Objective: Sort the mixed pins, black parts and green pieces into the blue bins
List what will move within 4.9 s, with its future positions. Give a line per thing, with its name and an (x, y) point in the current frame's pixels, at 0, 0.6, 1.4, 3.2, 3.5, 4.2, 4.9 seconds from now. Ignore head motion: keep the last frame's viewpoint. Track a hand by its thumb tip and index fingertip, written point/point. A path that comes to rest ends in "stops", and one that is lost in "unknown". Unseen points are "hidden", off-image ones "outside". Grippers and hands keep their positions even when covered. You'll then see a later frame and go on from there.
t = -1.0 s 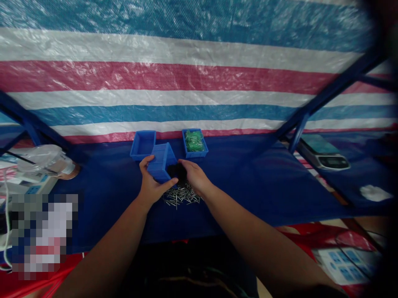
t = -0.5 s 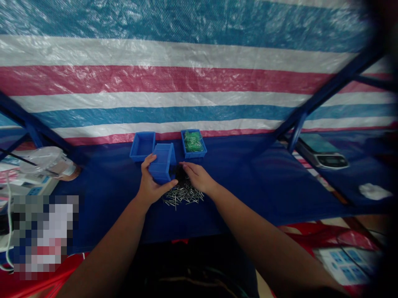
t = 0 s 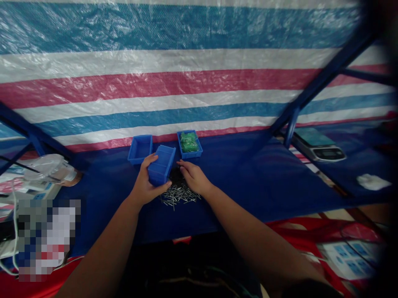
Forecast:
blue plastic bin: (162, 165) (165, 165) (159, 156) (166, 146) (165, 147) (164, 149) (168, 147)
left hand: (169, 184)/(156, 157) (168, 183)/(162, 158) (165, 177)/(155, 146) (168, 139)/(164, 138) unknown
right hand: (180, 169)/(176, 162) (185, 167)/(179, 163) (185, 166)/(181, 165) (194, 166)/(193, 165) stops

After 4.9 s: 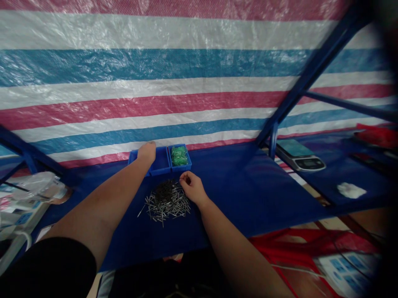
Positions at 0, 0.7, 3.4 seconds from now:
left hand: (150, 150)/(153, 148) (131, 216)/(133, 214) outside

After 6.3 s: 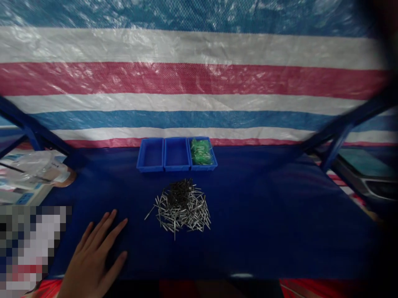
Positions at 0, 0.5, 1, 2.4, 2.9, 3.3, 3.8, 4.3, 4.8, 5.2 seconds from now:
blue plastic bin: (203, 154) (203, 154) (203, 154) (213, 154) (213, 153) (213, 157) (208, 176) (186, 188) (177, 187) (177, 190)
bunch of green packets: (201, 152) (201, 152) (201, 152) (213, 151) (212, 151) (212, 154) (207, 173) (188, 195) (184, 203) (183, 206)

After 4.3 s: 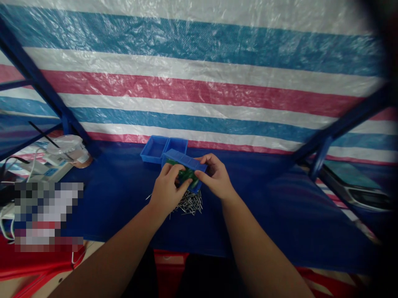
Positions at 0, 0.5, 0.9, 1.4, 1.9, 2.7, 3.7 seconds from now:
blue plastic bin: (184, 167) (177, 167) (177, 170) (180, 170) (184, 167) (194, 148) (202, 147)
bunch of green packets: (185, 175) (182, 183) (182, 186) (185, 188) (186, 187) (187, 186) (182, 187)
left hand: (188, 180)/(186, 173) (183, 183)/(178, 181) (184, 190)/(176, 187) (184, 194)/(176, 190) (177, 188)/(171, 177) (171, 179)/(170, 175) (172, 178)/(173, 174)
right hand: (195, 173)/(202, 165) (189, 178)/(194, 170) (191, 181)/(193, 172) (194, 181)/(196, 173) (197, 179)/(200, 170) (208, 163)/(220, 159) (215, 153)/(221, 160)

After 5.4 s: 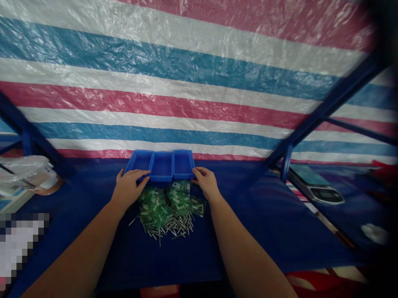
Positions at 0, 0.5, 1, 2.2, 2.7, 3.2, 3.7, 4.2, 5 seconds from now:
small green packet: hidden hidden hidden hidden hidden (168, 193) (178, 170) stops

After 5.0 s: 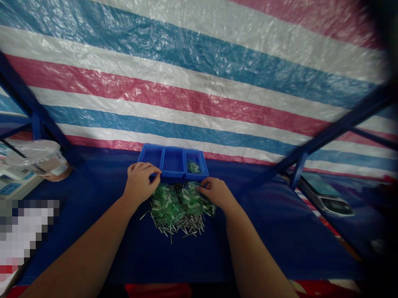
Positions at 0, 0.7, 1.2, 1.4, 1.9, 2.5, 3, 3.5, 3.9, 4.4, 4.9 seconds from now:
small green packet: (193, 190) (183, 183) (181, 176) (181, 175) (193, 167) (193, 166) (193, 166) (193, 166) (193, 166) hidden hidden
small green packet: hidden hidden hidden hidden hidden (159, 189) (158, 191) (157, 181) (173, 180) (196, 163) (193, 166)
left hand: (158, 174)/(161, 175) (177, 193)/(182, 185) (174, 184)/(174, 183) (175, 183)/(172, 185) (166, 183)/(168, 184) (162, 189)/(166, 185) (156, 192)/(168, 190) (159, 174)/(161, 173) (167, 175)/(165, 173) (165, 175)/(163, 173) (159, 186)/(162, 183)
right hand: (199, 187)/(202, 187) (189, 189)/(190, 184) (188, 187)/(187, 184) (188, 185)/(188, 181) (201, 171)/(200, 166) (189, 184)/(186, 184) (189, 185)/(186, 186) (190, 183)/(187, 182) (185, 188)/(183, 175) (200, 172)/(198, 166) (196, 173)/(195, 172)

